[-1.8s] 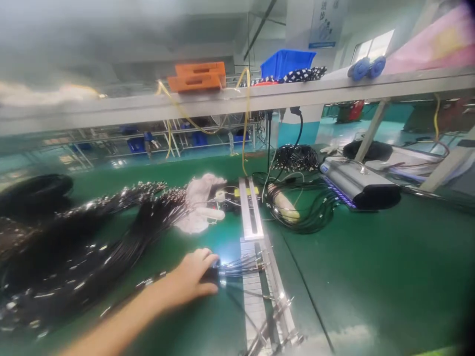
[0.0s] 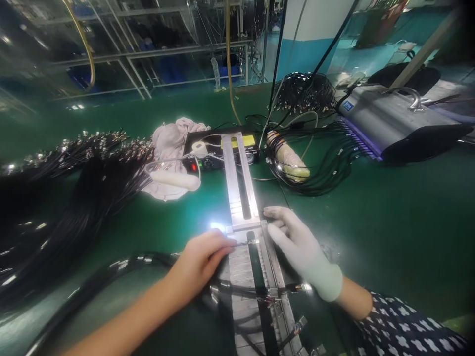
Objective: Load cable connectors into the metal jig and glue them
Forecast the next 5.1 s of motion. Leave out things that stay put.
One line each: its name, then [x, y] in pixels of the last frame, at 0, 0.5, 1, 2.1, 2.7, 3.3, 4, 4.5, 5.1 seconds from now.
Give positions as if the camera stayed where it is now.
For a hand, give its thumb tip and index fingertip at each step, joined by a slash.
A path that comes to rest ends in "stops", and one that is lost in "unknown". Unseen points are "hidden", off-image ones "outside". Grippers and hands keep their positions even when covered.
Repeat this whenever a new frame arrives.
bunch of black cables with metal connectors: [134, 262] [146, 256] [150, 255] hidden [75, 327] [112, 296] [101, 303] [97, 309] [97, 307]
right hand: [271, 225]/[265, 217] [269, 226]/[263, 217] [269, 226]/[262, 218] [267, 230]/[262, 221] [274, 235]/[267, 229] [275, 234]/[266, 227] [276, 240]/[266, 236] stops

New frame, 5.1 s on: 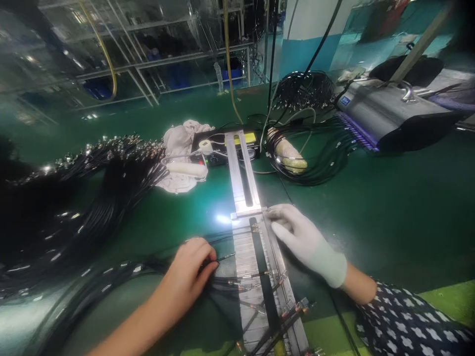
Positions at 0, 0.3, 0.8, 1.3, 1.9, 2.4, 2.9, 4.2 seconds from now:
bunch of black cables with metal connectors: [130, 269] [136, 262] [148, 257] [137, 262] [130, 269] stops
left hand: [213, 260]/[212, 267] [230, 246]/[237, 248] [244, 239]/[252, 236] [231, 241]/[242, 237] [213, 255]/[239, 241] [222, 277]/[225, 279] [225, 250]/[231, 252] [224, 268]/[239, 256]
right hand: [274, 223]/[267, 220] [275, 221]/[267, 220] [274, 220]/[266, 218] [274, 240]/[259, 241] [280, 237]/[264, 231] [279, 237]/[268, 233] [279, 236]/[267, 232] [280, 239]/[270, 239]

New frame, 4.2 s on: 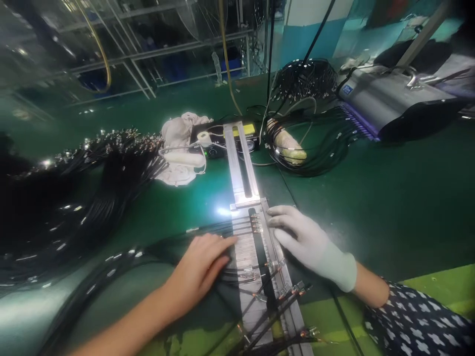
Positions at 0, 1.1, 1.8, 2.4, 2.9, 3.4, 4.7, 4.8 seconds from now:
bunch of black cables with metal connectors: [130, 257] [132, 255] [143, 248] [145, 246] [134, 254] [141, 249] [130, 259] [130, 258]
left hand: [223, 256]/[237, 245] [221, 257]/[233, 249] [212, 251]/[238, 241] [216, 250]/[238, 239] [230, 271]/[234, 269] [227, 248]/[242, 245] [223, 271]/[231, 263] [220, 274]/[226, 276]

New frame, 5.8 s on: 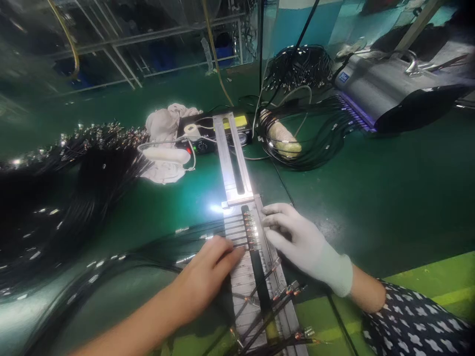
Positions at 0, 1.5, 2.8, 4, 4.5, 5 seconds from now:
bunch of black cables with metal connectors: [115, 261] [118, 259] [89, 278] [117, 256] [118, 257] [109, 263]
left hand: [230, 262]/[244, 253] [227, 279]/[241, 255] [205, 281]/[214, 280] [211, 261]/[228, 250] [211, 261]/[230, 250] [203, 307]/[219, 309]
right hand: [269, 230]/[261, 231] [269, 228]/[261, 224] [298, 322]/[286, 322] [278, 217]/[272, 222] stops

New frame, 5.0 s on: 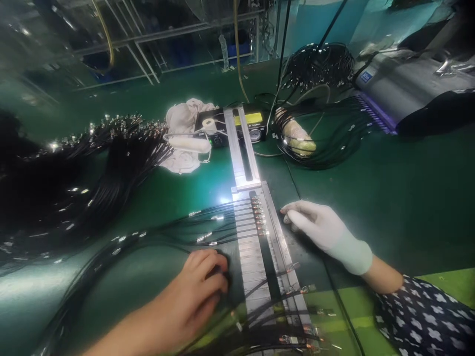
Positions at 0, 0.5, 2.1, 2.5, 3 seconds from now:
bunch of black cables with metal connectors: [134, 237] [139, 234] [121, 242] stops
left hand: [215, 285]/[229, 288] [235, 247]/[253, 243] [237, 191]/[233, 188] [241, 185]/[236, 183] [215, 350]/[208, 300]
right hand: [289, 213]/[282, 217] [288, 213]/[281, 217] [270, 228]/[262, 212] [273, 218]/[264, 208] [278, 214]/[271, 207]

